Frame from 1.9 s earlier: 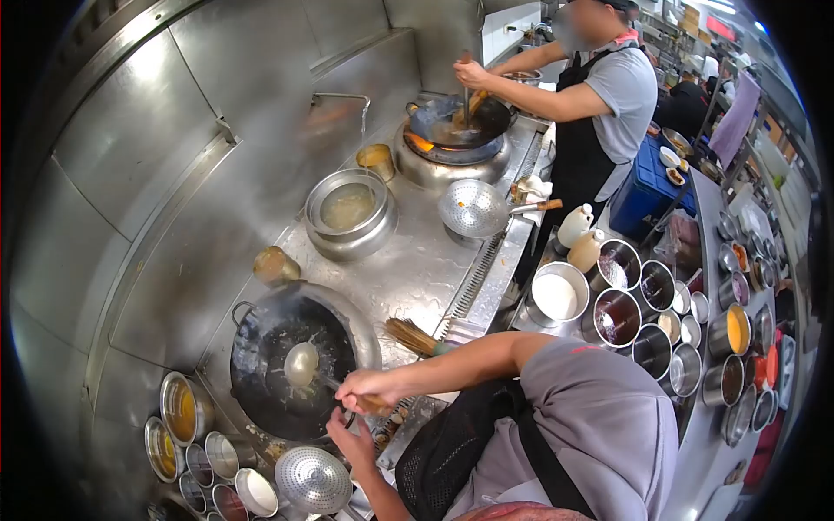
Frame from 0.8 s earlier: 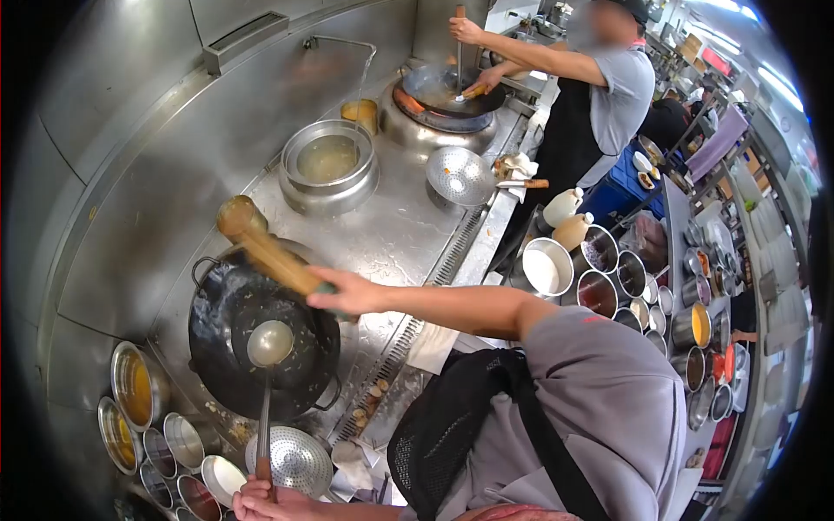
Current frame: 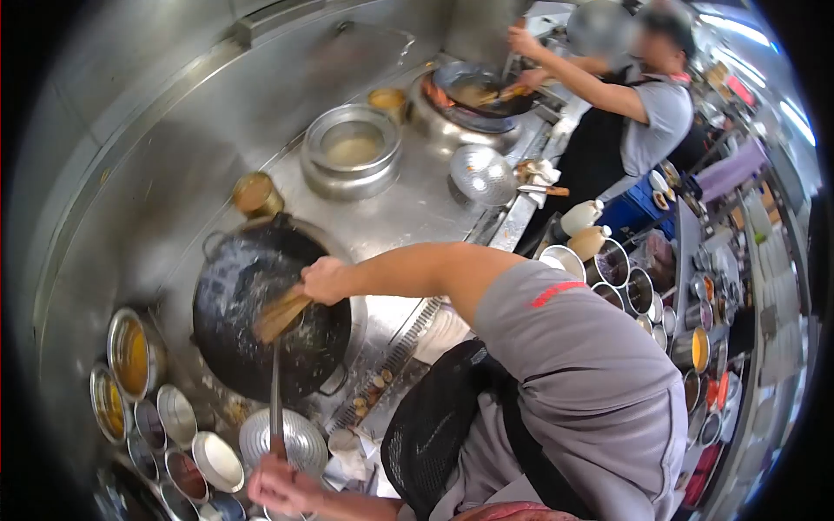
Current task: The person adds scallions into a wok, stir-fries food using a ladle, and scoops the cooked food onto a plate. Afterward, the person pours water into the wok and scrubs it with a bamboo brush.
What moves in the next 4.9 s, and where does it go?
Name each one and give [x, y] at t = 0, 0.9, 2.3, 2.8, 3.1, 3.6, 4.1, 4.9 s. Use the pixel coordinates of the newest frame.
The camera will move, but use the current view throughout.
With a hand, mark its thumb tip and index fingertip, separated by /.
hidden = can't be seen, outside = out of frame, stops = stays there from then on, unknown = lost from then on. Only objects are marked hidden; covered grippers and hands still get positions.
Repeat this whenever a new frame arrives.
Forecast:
steel ladle with wooden handle: [276, 384] [286, 370] [292, 371] [296, 370] [291, 378] [286, 396] [288, 397] [298, 393]
bamboo wok brush: [287, 309] [294, 318] [262, 299] [252, 233] [288, 290] [261, 287] [265, 326] [264, 354]
left hand: [265, 476]/[254, 468] [313, 453]/[292, 443] [335, 433]/[348, 430] [334, 438]/[339, 429] [329, 438]/[339, 422] [323, 447]/[332, 428] [328, 454]/[331, 439] [342, 443]/[340, 429]
right hand: [318, 306]/[310, 295] [305, 319]/[301, 314] [306, 273]/[286, 262] [298, 239]/[286, 211] [319, 284]/[306, 267] [309, 297]/[297, 272] [300, 294]/[281, 282] [318, 330]/[293, 307]

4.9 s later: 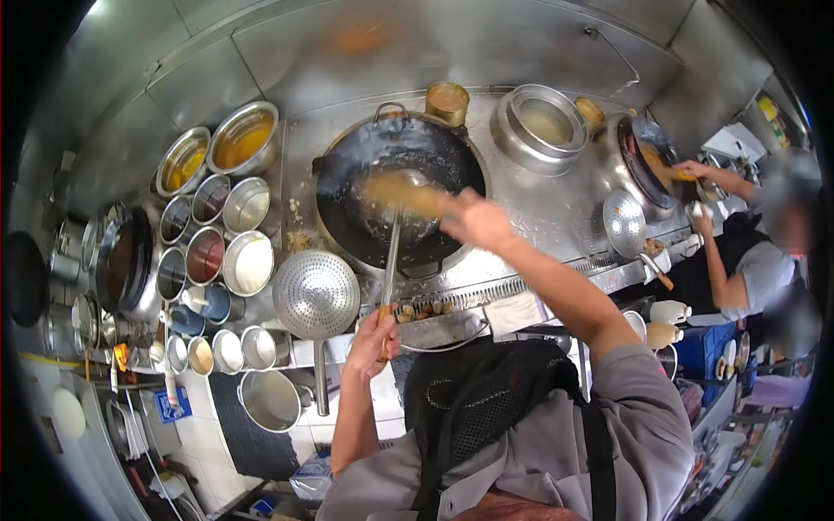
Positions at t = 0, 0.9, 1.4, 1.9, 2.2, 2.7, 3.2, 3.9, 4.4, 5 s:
steel ladle with wooden handle: [392, 254] [402, 253] [445, 270] [426, 252] [467, 246] [500, 242] [551, 238] [428, 268] [363, 267] [331, 241]
bamboo wok brush: [410, 197] [448, 164] [433, 212] [497, 167] [506, 150] [588, 124] [683, 143] [570, 234] [370, 236] [424, 165]
left hand: [390, 319]/[396, 309] [395, 324]/[403, 309] [390, 323]/[411, 313] [378, 334]/[368, 302] [424, 322]/[417, 312] [442, 355]/[430, 343] [468, 341]/[461, 323] [378, 337]/[372, 311] [350, 330]/[363, 322] [328, 322]/[321, 302]
right hand: [452, 220]/[447, 189] [465, 204]/[472, 184] [464, 238]/[456, 221] [517, 198]/[517, 176] [516, 208]/[523, 172] [615, 174]/[612, 136] [690, 199]/[695, 165] [580, 265]/[582, 248] [421, 253]/[406, 228] [448, 179]/[440, 156]

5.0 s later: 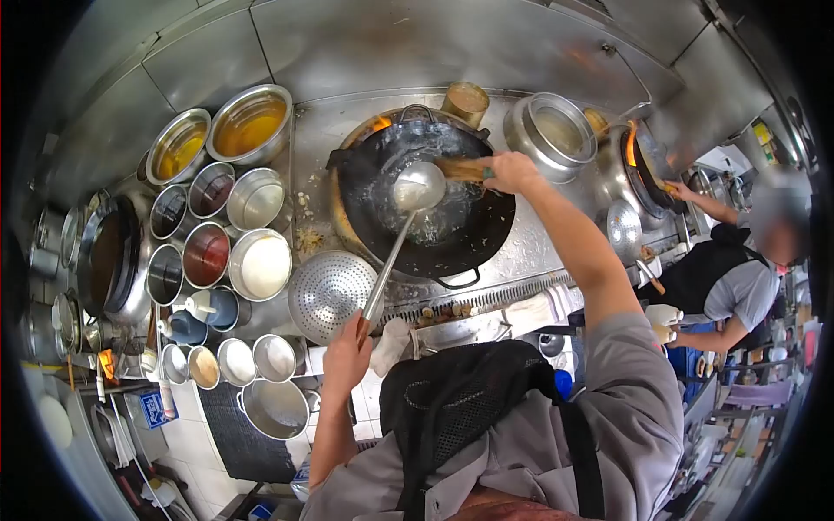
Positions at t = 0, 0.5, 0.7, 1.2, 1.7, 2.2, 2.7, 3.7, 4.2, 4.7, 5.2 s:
steel ladle with wooden handle: [395, 251] [420, 240] [424, 207] [482, 248] [524, 291] [522, 289] [523, 264] stops
bamboo wok brush: [463, 169] [556, 110] [571, 199] [628, 263] [636, 314] [599, 346] [553, 227] [425, 210] [414, 161] [477, 243] [388, 200]
small white cloth: [391, 345] [391, 345] [391, 345] [391, 345] [391, 345] [391, 345] [391, 345] [460, 283] [426, 284] stops
left hand: [368, 333]/[361, 312] [391, 336]/[391, 314] [407, 347]/[410, 322] [451, 388]/[446, 359] [493, 396]/[488, 374] [536, 361]/[529, 354] [385, 348]/[365, 335] [466, 272]/[470, 277] [436, 278]/[437, 279] stops
right hand: [487, 186]/[479, 162] [573, 173]/[583, 141] [608, 228]/[604, 198] [668, 292]/[664, 264] [655, 352]/[660, 329] [609, 371]/[601, 363] [566, 282]/[568, 258] [449, 228]/[447, 209] [437, 186]/[438, 170] [507, 259]/[492, 235] [415, 227]/[415, 206]

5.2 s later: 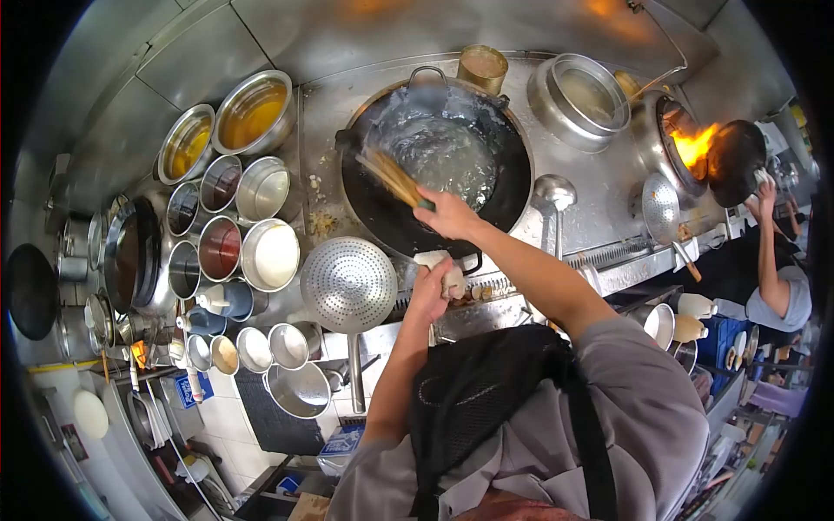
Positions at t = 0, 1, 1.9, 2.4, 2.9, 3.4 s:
bamboo wok brush: [397, 180] [465, 236] [538, 268] [536, 277] stops
small white cloth: [442, 271] [453, 270] [420, 291] [399, 316] stops
left hand: [447, 262]/[449, 261] [456, 259]/[455, 259] [421, 281]/[423, 277] [397, 325]/[384, 304] [402, 327]/[385, 308] [406, 332]/[389, 315]
right hand: [422, 211]/[423, 187] [504, 271]/[494, 242] [538, 314]/[552, 292] [591, 303]/[594, 298] [739, 360]/[732, 359] [738, 425]/[732, 422]

